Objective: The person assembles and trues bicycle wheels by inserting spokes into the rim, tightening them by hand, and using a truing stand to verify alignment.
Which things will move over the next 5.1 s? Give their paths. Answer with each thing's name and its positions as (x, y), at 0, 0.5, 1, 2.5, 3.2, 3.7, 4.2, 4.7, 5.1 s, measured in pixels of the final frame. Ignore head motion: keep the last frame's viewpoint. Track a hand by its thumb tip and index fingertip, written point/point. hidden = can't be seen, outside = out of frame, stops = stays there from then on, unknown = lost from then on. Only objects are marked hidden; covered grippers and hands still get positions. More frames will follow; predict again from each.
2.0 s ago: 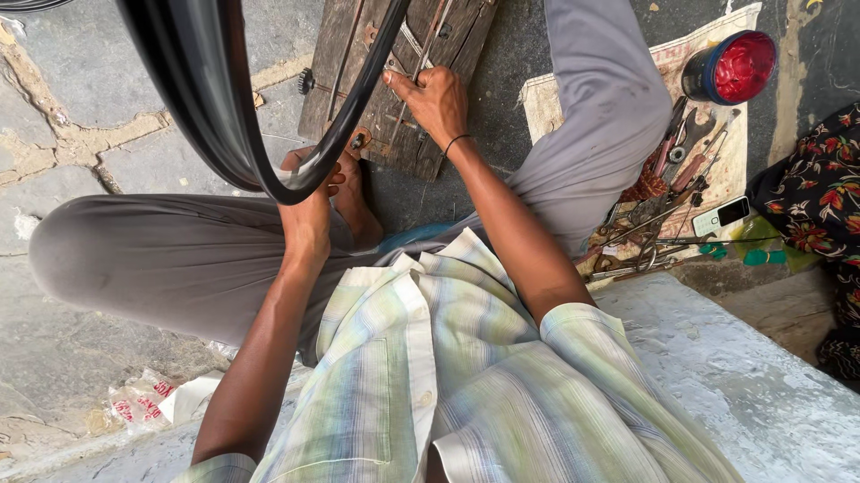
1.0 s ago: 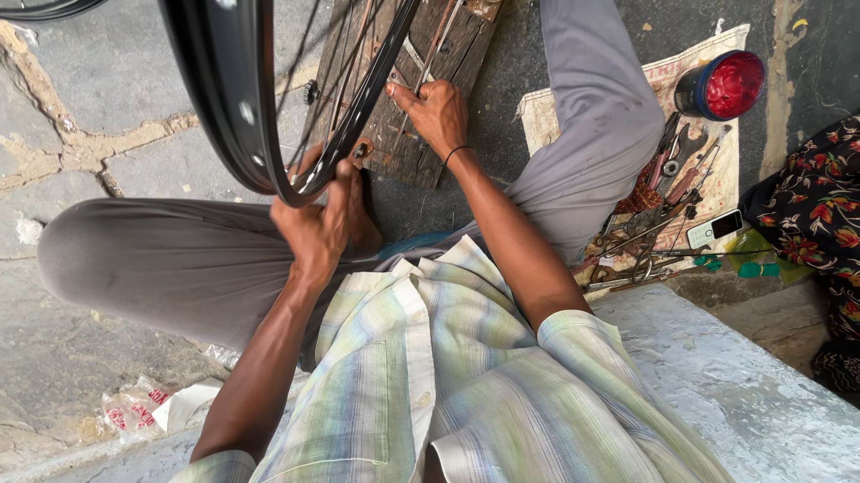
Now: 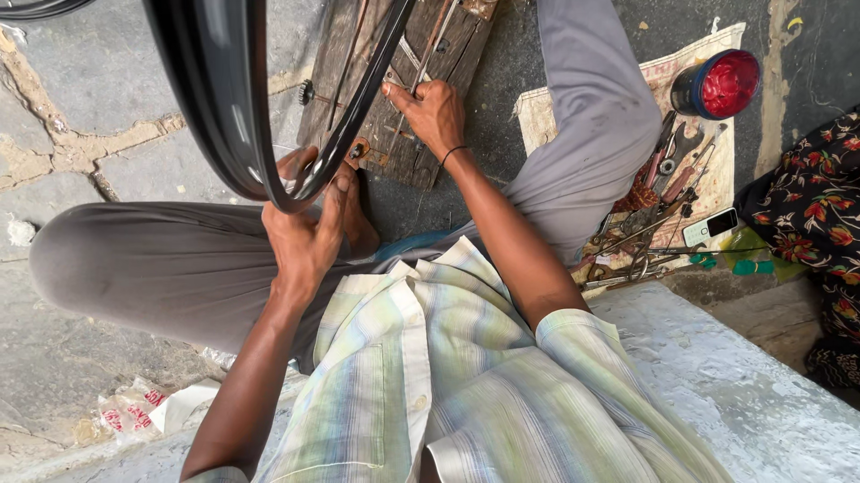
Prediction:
black spoked bicycle wheel: (273, 83) (280, 80) (281, 83) (331, 18) outside outside outside (356, 47) (356, 47)
round metal spoke key: hidden hidden hidden (330, 114) (314, 43) outside hidden hidden hidden
left hand: (331, 183)/(308, 155) (320, 180)/(297, 163) (309, 202)/(252, 164) (323, 171)/(235, 109) (336, 154)/(263, 74) (367, 28)/outside (203, 138)/(237, 134) (325, 98)/(319, 99) (350, 89)/(346, 100)
right hand: (387, 91)/(426, 117) (385, 92)/(426, 118) (385, 92)/(427, 118) (314, 142)/(289, 90) (315, 98)/(269, 4) outside (474, 122)/(473, 134) (459, 131)/(459, 141) (458, 129)/(457, 139)

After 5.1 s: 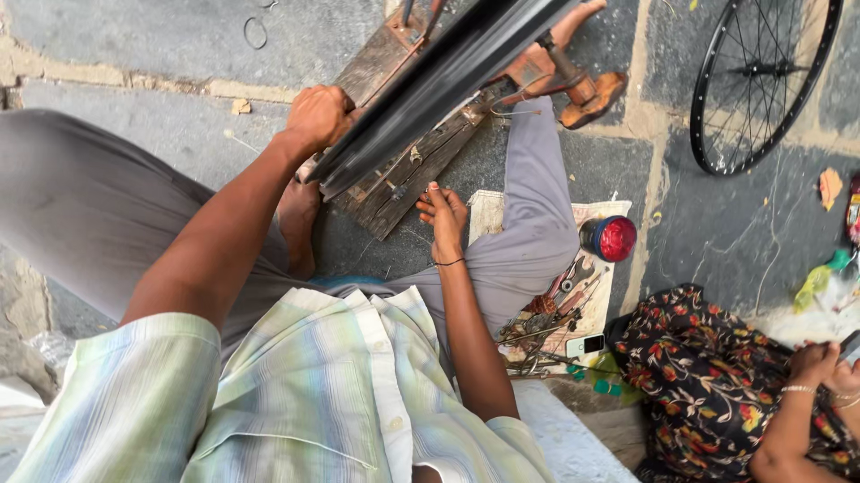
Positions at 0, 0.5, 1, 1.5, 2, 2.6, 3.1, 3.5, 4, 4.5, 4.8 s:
black spoked bicycle wheel: (437, 81) (437, 81) (437, 81) (437, 81) (424, 81) (403, 89) (415, 88) (418, 85) (445, 89) (410, 88) (412, 88)
left hand: (357, 110)/(347, 117) (368, 113)/(344, 122) (364, 111)/(343, 118) (363, 109)/(343, 118) (314, 16)/(324, 22) (348, 196)/(329, 173) (344, 191)/(337, 169) (346, 194)/(323, 173) (394, 179)/(350, 115) (343, 196)/(321, 158) (346, 191)/(330, 181)
right hand: (433, 185)/(428, 193) (431, 183)/(427, 192) (431, 184)/(426, 193) (396, 158)/(399, 147) (393, 152)/(392, 140) (386, 147)/(393, 138) stops

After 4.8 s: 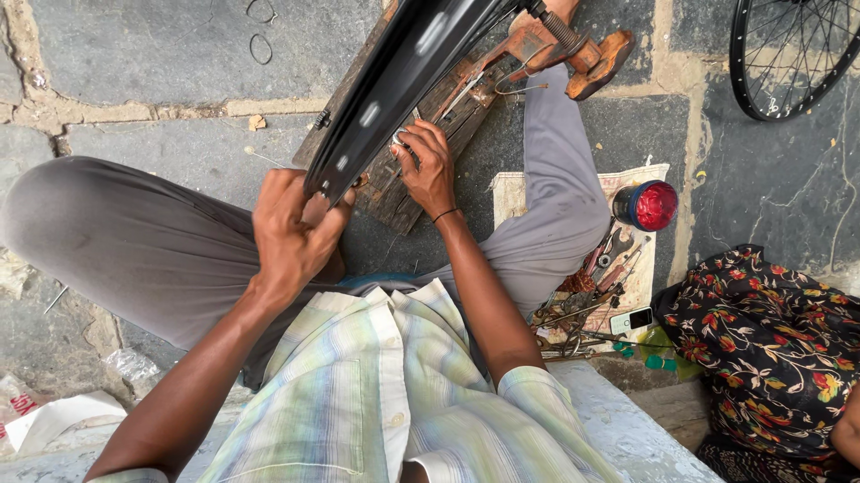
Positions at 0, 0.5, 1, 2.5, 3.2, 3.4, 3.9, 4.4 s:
black spoked bicycle wheel: (396, 83) (421, 59) outside (469, 59) (337, 99) (323, 110) stops
round metal spoke key: (400, 138) (385, 144) (489, 34) (525, 110) hidden hidden hidden hidden
left hand: (349, 195)/(333, 185) (366, 180)/(342, 112) (465, 120)/(446, 21) (411, 76)/(414, 40) (296, 152)/(302, 158) (304, 152)/(313, 154) (316, 154)/(319, 160) (351, 170)/(333, 136)
right hand: (395, 145)/(400, 136) (381, 159)/(404, 125) (438, 76)/outside (514, 130)/(501, 120) (399, 137)/(429, 168) (399, 130)/(430, 161) stops

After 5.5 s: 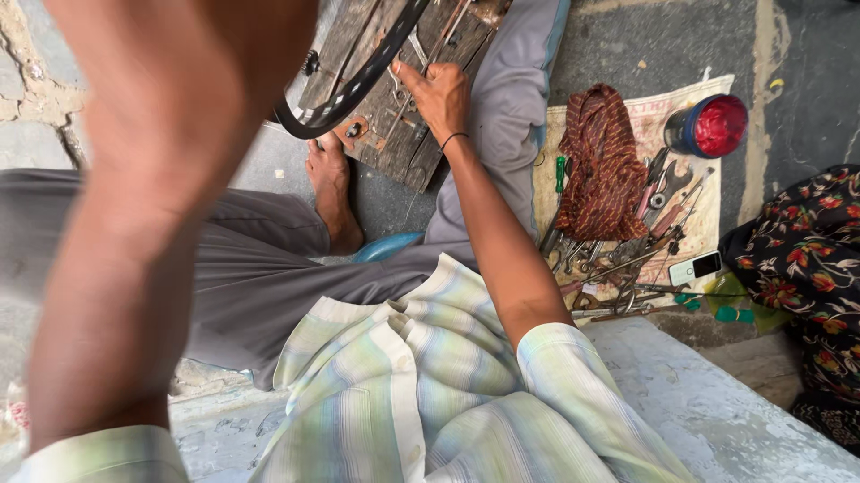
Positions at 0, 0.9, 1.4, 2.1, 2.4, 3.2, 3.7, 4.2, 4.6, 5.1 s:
black spoked bicycle wheel: hidden (293, 1) outside (303, 77) outside outside outside outside outside outside
round metal spoke key: hidden (359, 75) outside hidden hidden (435, 100) (437, 95) (357, 127) (328, 135) (338, 134)
right hand: (399, 64)/(432, 97) (376, 95)/(388, 73) outside outside (463, 101)/(464, 105) (434, 103)/(435, 111) (433, 99)/(434, 106) (337, 133)/(361, 129) (297, 125)/(335, 131) (317, 121)/(346, 131)

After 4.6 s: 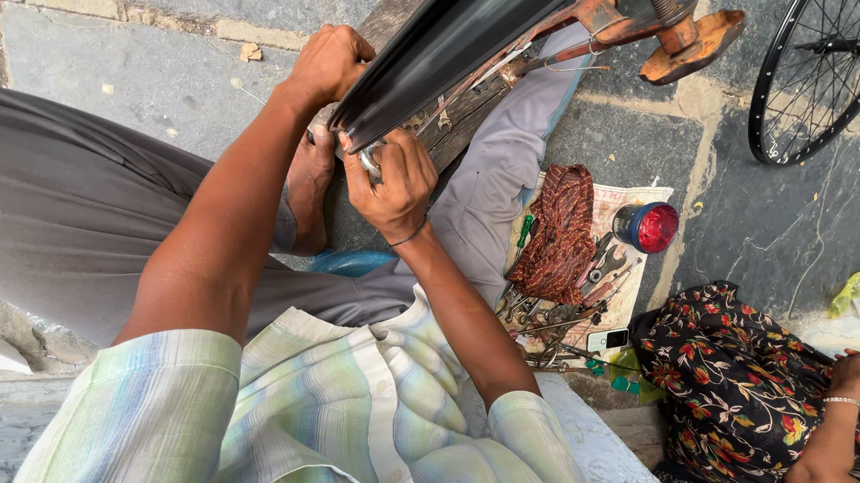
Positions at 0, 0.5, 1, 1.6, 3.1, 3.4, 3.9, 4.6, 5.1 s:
black spoked bicycle wheel: (437, 64) (434, 63) (459, 47) (458, 59) (506, 24) (610, 21) (680, 29) (701, 16) (690, 34)
round metal spoke key: (370, 160) (372, 158) (384, 221) (368, 189) (442, 128) (481, 94) (565, 47) (581, 39) (590, 116)
left hand: (376, 63)/(372, 66) (381, 59)/(372, 65) (353, 54)/(353, 44) (357, 68)/(361, 50) outside (417, 100)/(418, 39) (511, 29)/(499, 34) (537, 25)/(515, 33) outside
right hand: (343, 139)/(377, 159) (356, 138)/(382, 159) (341, 181)/(382, 208) (329, 143)/(371, 185) (424, 159)/(460, 119) (445, 129)/(516, 76) (527, 93)/outside (513, 100)/(604, 1) outside

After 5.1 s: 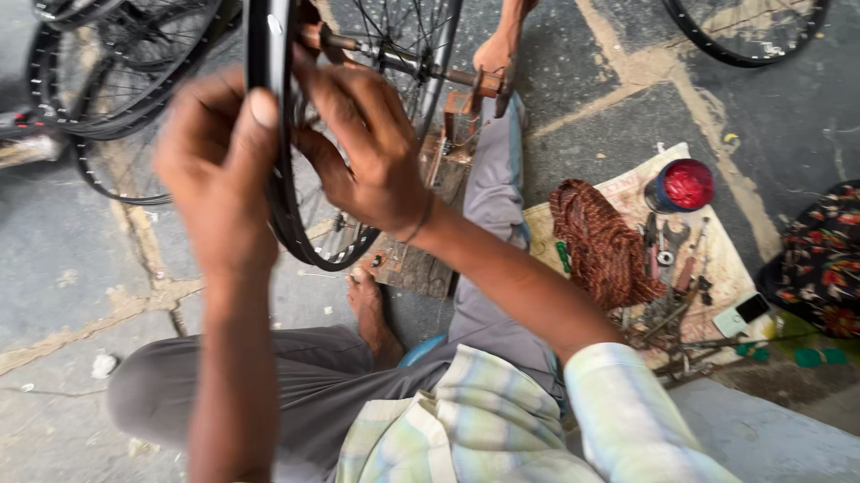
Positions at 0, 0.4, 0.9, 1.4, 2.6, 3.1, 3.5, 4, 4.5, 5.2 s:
black spoked bicycle wheel: (349, 87) (342, 154) (325, 202) (337, 209) (316, 205) (314, 208) (321, 192) (333, 134) (334, 110) (326, 180)
round metal spoke key: (422, 142) (477, 148) (391, 220) (391, 219) (390, 218) (388, 220) (385, 224) (299, 200) (288, 176) hidden
left hand: (263, 94)/(259, 83) (270, 207)/(291, 208) (265, 251)/(280, 253) (342, 262)/(340, 256) (257, 191)/(247, 190) (333, 254)/(321, 245) (332, 271)/(319, 257) (304, 237)/(257, 198) (291, 211)/(264, 186) (291, 111)/(278, 98)
right hand: (285, 126)/(299, 65) (463, 170)/(469, 163) (388, 233)/(391, 222) (389, 230)/(392, 219) (388, 228)/(390, 218) (387, 231)/(389, 220) (382, 236)/(387, 225) (302, 230)/(282, 184) (282, 203)/(267, 165) (332, 103)/(321, 93)

